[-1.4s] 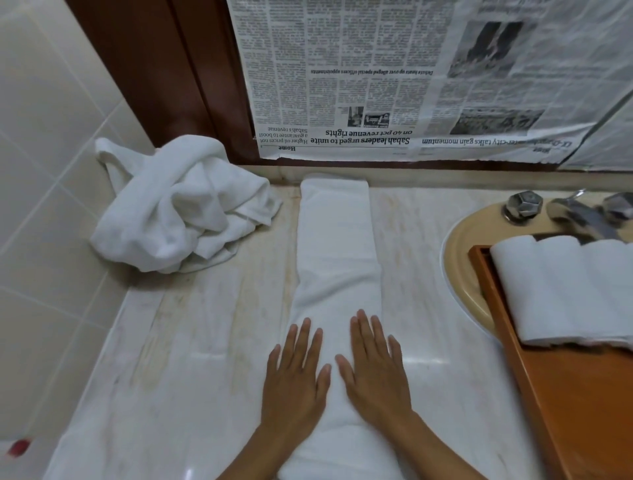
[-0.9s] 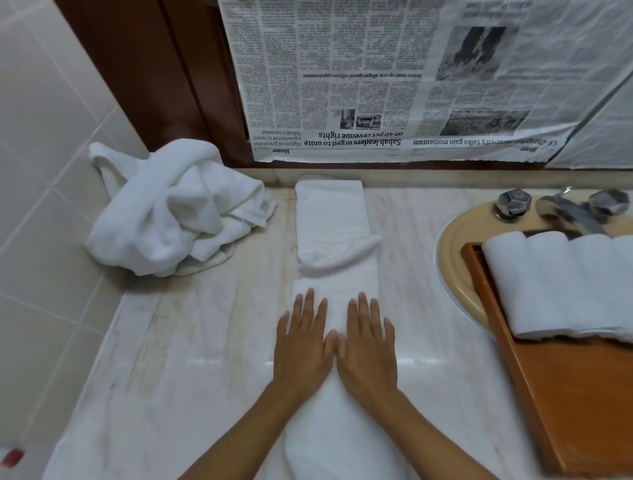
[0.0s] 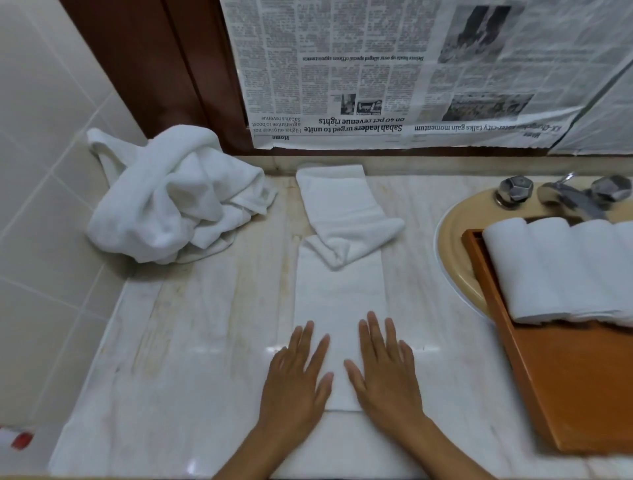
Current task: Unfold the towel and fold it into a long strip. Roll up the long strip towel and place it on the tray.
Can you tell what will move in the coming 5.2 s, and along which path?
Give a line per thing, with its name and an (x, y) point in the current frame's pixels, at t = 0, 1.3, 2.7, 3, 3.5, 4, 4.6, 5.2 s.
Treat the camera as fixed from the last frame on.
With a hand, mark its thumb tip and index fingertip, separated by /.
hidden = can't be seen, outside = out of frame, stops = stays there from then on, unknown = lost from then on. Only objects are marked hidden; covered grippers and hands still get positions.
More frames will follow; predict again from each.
white hand towel: (340, 282) (342, 288) (343, 286) (342, 285) (341, 289) (343, 288) (346, 297) (349, 308)
left hand: (328, 375)/(324, 338) (312, 408)/(319, 389) (300, 384)/(300, 371) (298, 370)/(291, 371) (293, 371)/(305, 365) (306, 366)/(308, 355) (304, 390)/(301, 371) (302, 363)/(299, 359)
right hand: (349, 360)/(364, 322) (347, 412)/(342, 381) (391, 390)/(377, 379) (386, 373)/(383, 365) (389, 377)/(379, 371) (386, 371)/(380, 360) (386, 401)/(378, 378) (385, 369)/(381, 363)

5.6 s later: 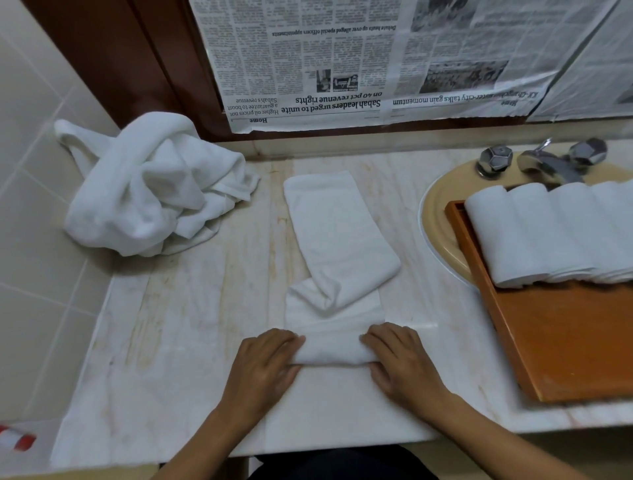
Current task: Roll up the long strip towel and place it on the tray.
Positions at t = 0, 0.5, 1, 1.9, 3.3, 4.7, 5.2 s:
white hand towel: (336, 284) (340, 292) (338, 297) (330, 272) (329, 267) (327, 262) (327, 268)
left hand: (296, 361)/(297, 338) (309, 369)/(314, 351) (309, 370)/(315, 353) (309, 361)/(308, 346) (298, 310)/(298, 313) (305, 313)/(300, 280) (306, 269)/(298, 266)
right hand: (377, 360)/(366, 336) (374, 343)/(365, 334) (315, 265)/(326, 236) (362, 367)/(357, 344) (368, 313)/(362, 310) (355, 311)/(357, 279) (346, 271)/(354, 265)

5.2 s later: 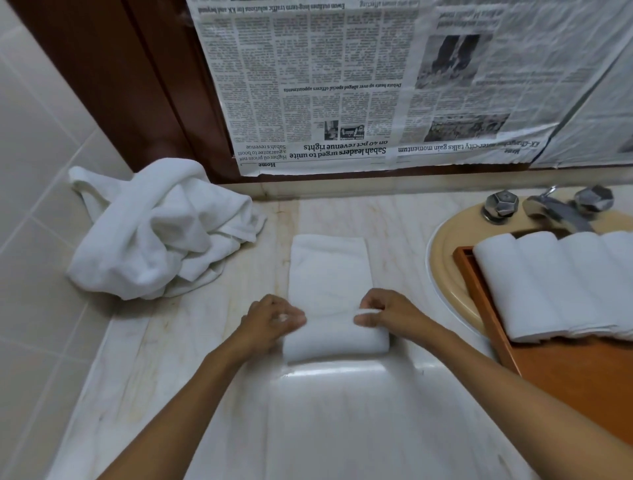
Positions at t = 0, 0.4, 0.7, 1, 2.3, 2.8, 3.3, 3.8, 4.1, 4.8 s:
white hand towel: (333, 317) (331, 331) (335, 349) (335, 330) (328, 295) (379, 325) outside outside outside outside
left hand: (311, 320)/(303, 313) (310, 351)/(305, 334) (319, 386)/(312, 347) (312, 314)/(308, 309) (310, 323)/(314, 284) (357, 313)/(350, 280) outside outside outside (504, 338)/(522, 330)
right hand: (353, 321)/(360, 313) (355, 351)/(367, 332) (356, 390)/(358, 345) (355, 336)/(356, 321) (330, 318)/(328, 278) (353, 319)/(381, 314) outside outside outside outside

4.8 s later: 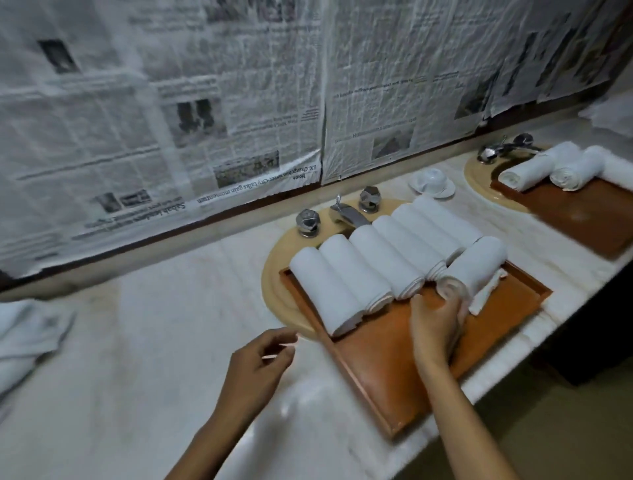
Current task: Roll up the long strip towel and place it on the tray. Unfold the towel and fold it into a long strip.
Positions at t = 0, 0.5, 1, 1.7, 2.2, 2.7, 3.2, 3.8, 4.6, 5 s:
white hand towel: (25, 336) (25, 336) outside outside (97, 403) (94, 400) (51, 457) outside (132, 426) (139, 422)
left hand: (292, 350)/(300, 337) outside outside outside outside/(20, 366) (24, 396)/(53, 375) outside/(19, 364) outside (138, 472)/(133, 444) (130, 444)/(130, 401)
right hand: (417, 295)/(443, 287) (74, 436)/(55, 437) outside outside (95, 298)/(98, 306) (144, 276)/(138, 283) (108, 371)/(112, 352) (115, 426)/(107, 416) (188, 438)/(225, 411) (231, 452)/(236, 438)

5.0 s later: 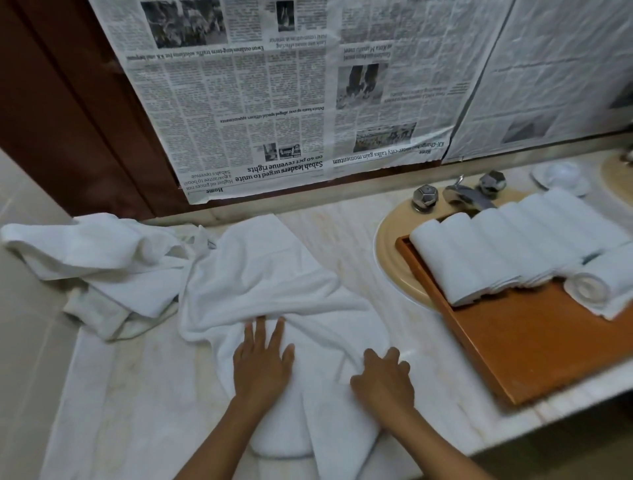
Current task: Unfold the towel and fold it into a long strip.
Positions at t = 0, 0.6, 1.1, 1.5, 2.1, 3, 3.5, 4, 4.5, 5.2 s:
white hand towel: (292, 332) (305, 308) (297, 292) (292, 296) (277, 281) (295, 343) (274, 314) (261, 281) (262, 301) (262, 297)
left hand: (291, 345)/(278, 316) (285, 299)/(275, 275) (285, 339)/(261, 322) (280, 329)/(264, 341) (208, 288)/(209, 290) (236, 470)/outside (242, 358)/(237, 357) (267, 285)/(274, 290) (268, 333)/(285, 337) (294, 349)/(277, 345)
right hand: (364, 376)/(366, 367) (398, 321)/(397, 305) (372, 344)/(354, 302) (379, 328)/(360, 312) (383, 291)/(396, 281) (402, 403)/(406, 400) (340, 370)/(321, 361) (280, 293)/(275, 294) (279, 341)/(284, 335) (280, 348)/(286, 350)

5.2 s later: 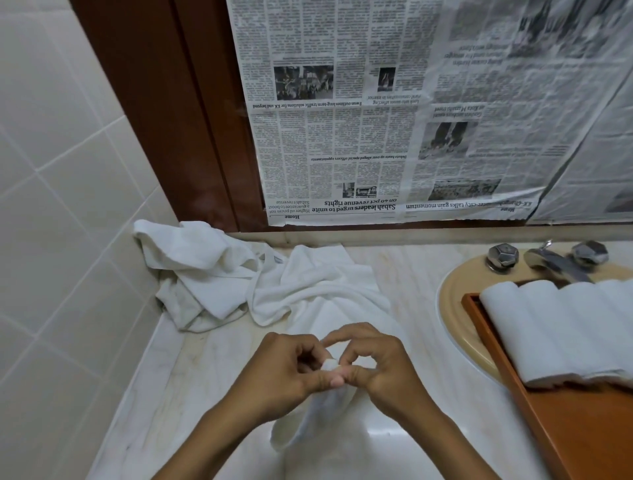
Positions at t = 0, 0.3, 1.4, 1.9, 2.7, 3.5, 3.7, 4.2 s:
white hand towel: (324, 322) (330, 320) (341, 379) (360, 403) (387, 367) (393, 360) (387, 371) (390, 379)
left hand: (346, 381)/(330, 372) (341, 395)/(326, 378) (267, 298)/(261, 312) (277, 275)/(279, 287) (345, 221)/(338, 217) (367, 295)/(363, 278) (368, 290)/(363, 274) (364, 283)/(360, 268)
right hand: (333, 375)/(339, 379) (321, 384)/(336, 390) (402, 427)/(434, 439) outside (435, 387)/(470, 402) (464, 423)/(473, 408) outside/(452, 477) (464, 477)/outside

